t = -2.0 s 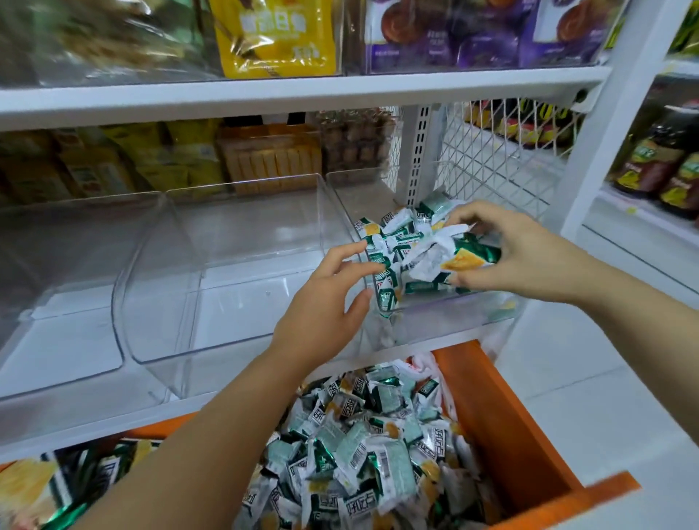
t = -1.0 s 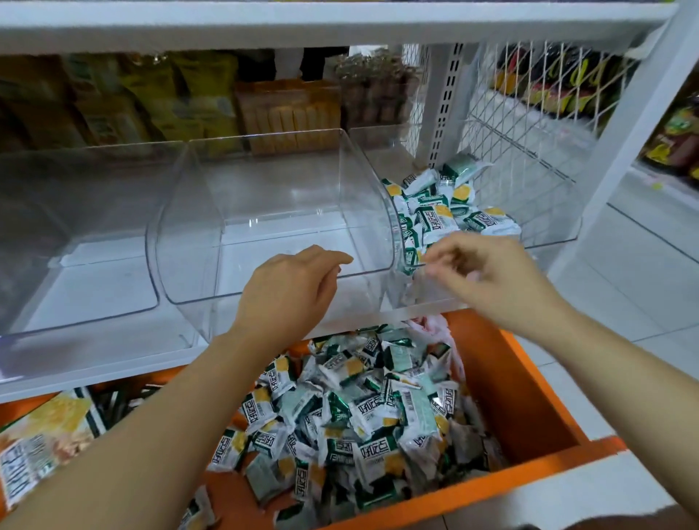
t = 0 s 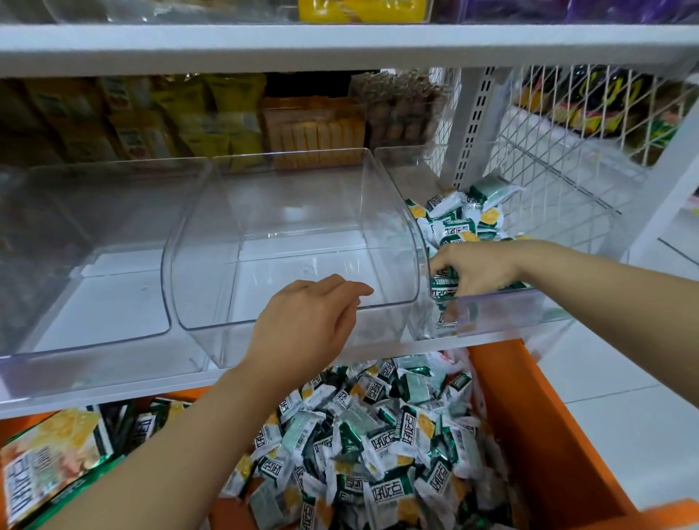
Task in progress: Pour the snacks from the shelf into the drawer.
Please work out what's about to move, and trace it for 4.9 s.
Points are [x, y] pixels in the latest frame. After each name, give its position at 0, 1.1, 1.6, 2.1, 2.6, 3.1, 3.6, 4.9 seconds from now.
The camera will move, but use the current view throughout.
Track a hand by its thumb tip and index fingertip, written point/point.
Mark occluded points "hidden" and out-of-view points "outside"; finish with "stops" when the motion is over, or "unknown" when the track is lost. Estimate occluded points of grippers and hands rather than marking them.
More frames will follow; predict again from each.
handful of small green-white snack packets: [443, 286] [432, 417] hidden hidden hidden hidden hidden hidden
handful of small green-white snack packets: hidden [476, 263] [476, 263] [451, 273] [446, 280] [488, 258] [422, 407] hidden
handful of small green-white snack packets: hidden hidden hidden hidden hidden hidden [536, 266] [494, 285]
left hand: [354, 297]/[368, 290] [355, 299]/[368, 289] [355, 290]/[372, 276] [353, 292]/[368, 278] [354, 294]/[369, 284] [352, 291]/[365, 283] [354, 297]/[366, 288] [522, 300]/[533, 283]
right hand: [446, 325]/[419, 280] [424, 443]/[405, 376] [487, 260]/[479, 229] [459, 296]/[434, 251] [444, 303]/[422, 259] [484, 277]/[467, 221] [427, 407]/[404, 347] [622, 264]/[620, 251]

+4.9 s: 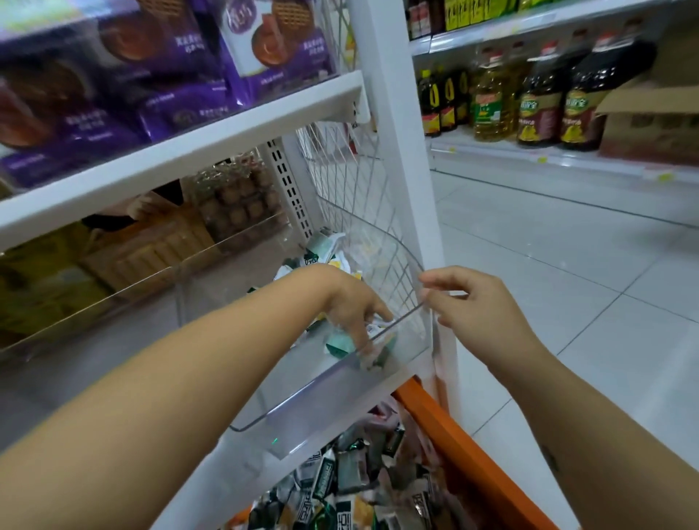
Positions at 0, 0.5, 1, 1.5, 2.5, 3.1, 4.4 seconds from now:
handful of small green-white snack packets: [358, 339] [325, 345] [329, 322] [317, 299] hidden hidden hidden
handful of small green-white snack packets: hidden hidden hidden hidden [332, 312] [332, 312] outside
left hand: [371, 354]/[388, 321] [333, 368]/[354, 324] [334, 335]/[321, 317] [312, 310]/[299, 294] outside/[298, 521] [217, 362]/[227, 350] [214, 363]/[225, 353]
right hand: [420, 287]/[412, 276] [412, 290]/[407, 277] [406, 291]/[402, 281] [388, 303]/[390, 286] [363, 378]/[350, 330] [333, 326]/[326, 299] outside/[330, 526]

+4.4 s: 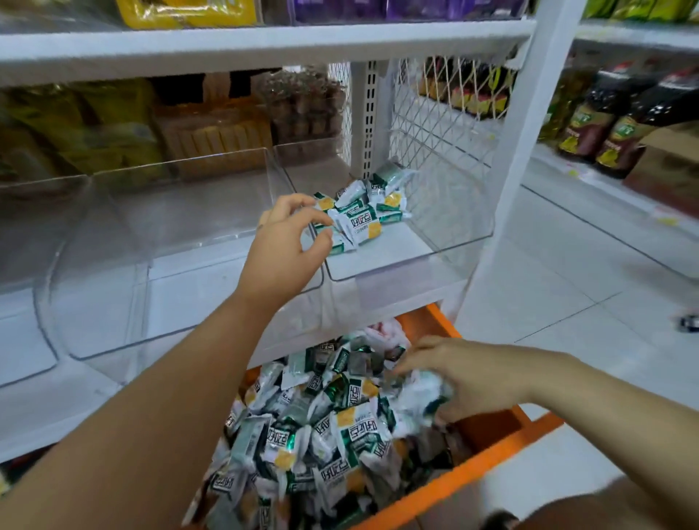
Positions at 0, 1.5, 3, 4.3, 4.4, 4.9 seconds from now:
handful of small green-white snack packets: [357, 223] [357, 232] [334, 386] hidden hidden hidden
handful of small green-white snack packets: hidden hidden [326, 226] [343, 242] [353, 251] [355, 249]
left hand: [327, 228]/[333, 224] [315, 209]/[320, 199] [246, 307]/[259, 305] [262, 265]/[273, 258] stops
right hand: [434, 413]/[383, 366] [353, 246]/[331, 206] [326, 404]/[307, 368] [344, 272]/[323, 228] [354, 274]/[337, 230] [355, 266]/[342, 225]

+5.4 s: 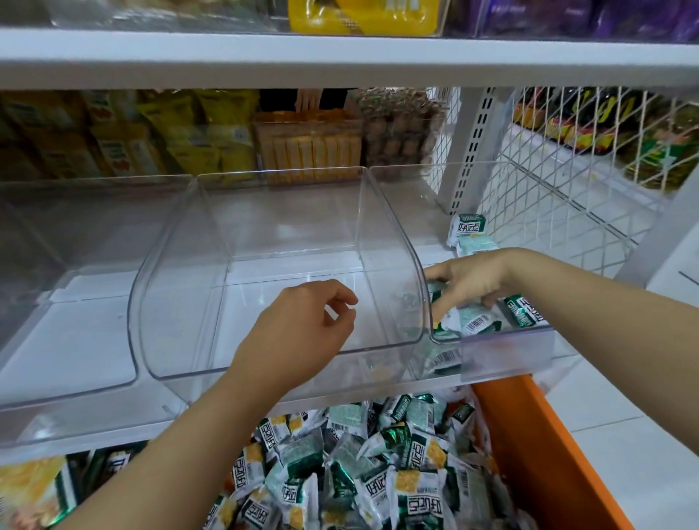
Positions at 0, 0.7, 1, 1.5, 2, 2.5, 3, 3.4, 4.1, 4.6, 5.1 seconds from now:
handful of small green-white snack packets: [442, 308] [435, 303] [456, 266] [517, 399] hidden hidden hidden hidden hidden hidden hidden
handful of small green-white snack packets: hidden hidden hidden hidden [462, 326] [462, 326] [438, 296] [439, 292] [485, 469] hidden hidden
left hand: [351, 302]/[361, 297] [349, 300]/[358, 294] [343, 301]/[356, 295] [328, 367]/[342, 351] [313, 405]/[331, 375] [365, 307]/[383, 296] [365, 311]/[382, 298] [360, 310]/[375, 297] [361, 311]/[378, 305] [552, 278]/[567, 255] [535, 320]/[525, 283]
right hand: [426, 324]/[408, 292] [425, 324]/[409, 296] [456, 288]/[450, 254] [497, 422]/[484, 366] [427, 464]/[398, 418] [483, 322]/[466, 282] [424, 301]/[420, 280] [441, 311]/[432, 282] [473, 511]/[439, 436] [638, 308]/[644, 283] [633, 298]/[638, 285]

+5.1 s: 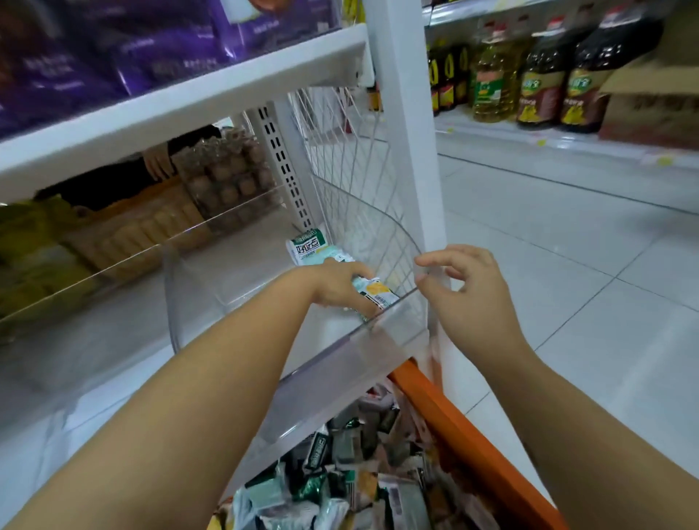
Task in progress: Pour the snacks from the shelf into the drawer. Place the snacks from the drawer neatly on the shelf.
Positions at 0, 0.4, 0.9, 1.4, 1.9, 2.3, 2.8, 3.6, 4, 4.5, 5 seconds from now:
handful of small green-white snack packets: [375, 293] [372, 301] [377, 305] [330, 330] outside hidden hidden hidden hidden hidden hidden
pair of small green-white snack packets: [317, 250] [317, 250] [317, 250] [317, 250] [317, 250] [317, 250] [327, 254] [329, 261] [235, 473] hidden hidden
left hand: [380, 315]/[372, 278] [376, 327]/[380, 288] [386, 318]/[385, 295] [359, 354]/[330, 322] outside/[310, 500] [308, 314]/[315, 303] [334, 280]/[322, 235] [331, 276]/[332, 248] outside/[256, 452] outside/[293, 510] outside/[285, 524]
right hand: [417, 270]/[412, 258] [404, 276]/[403, 256] [402, 274]/[403, 254] [386, 285]/[386, 265] [355, 328]/[357, 296] [394, 281]/[393, 262] [416, 266]/[412, 262] [421, 277]/[413, 264] [320, 453]/[297, 444] outside outside/[294, 529]

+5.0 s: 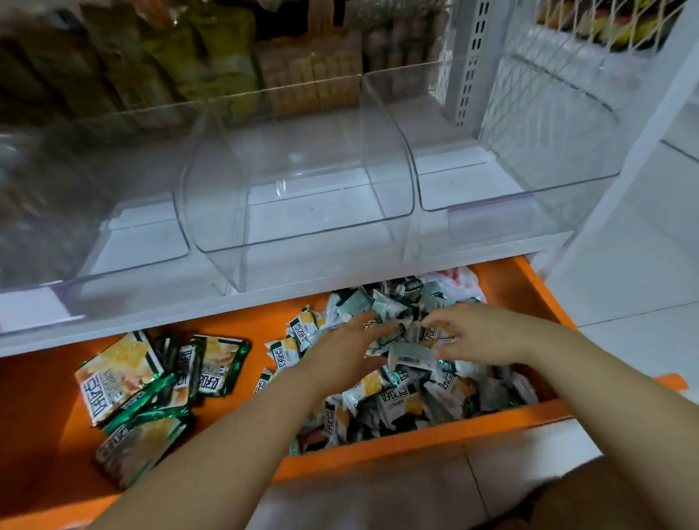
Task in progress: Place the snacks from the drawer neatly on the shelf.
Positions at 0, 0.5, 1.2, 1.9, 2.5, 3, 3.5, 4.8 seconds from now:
large green-edged biscuit pack: [120, 375] [120, 375] [120, 375] [120, 375] [117, 376] [121, 397] [2, 397] [144, 175]
left hand: [385, 357]/[398, 320] [151, 417]/[171, 380] [110, 426]/[122, 383] [127, 424]/[136, 384] [103, 413]/[96, 380] [78, 381]/[84, 373] outside outside
right hand: [426, 349]/[413, 320] [258, 392]/[252, 365] [250, 431]/[255, 431] [289, 452]/[288, 459] [130, 379]/[165, 360] [128, 382]/[141, 392] [10, 455]/[62, 408] [146, 169]/[181, 157]

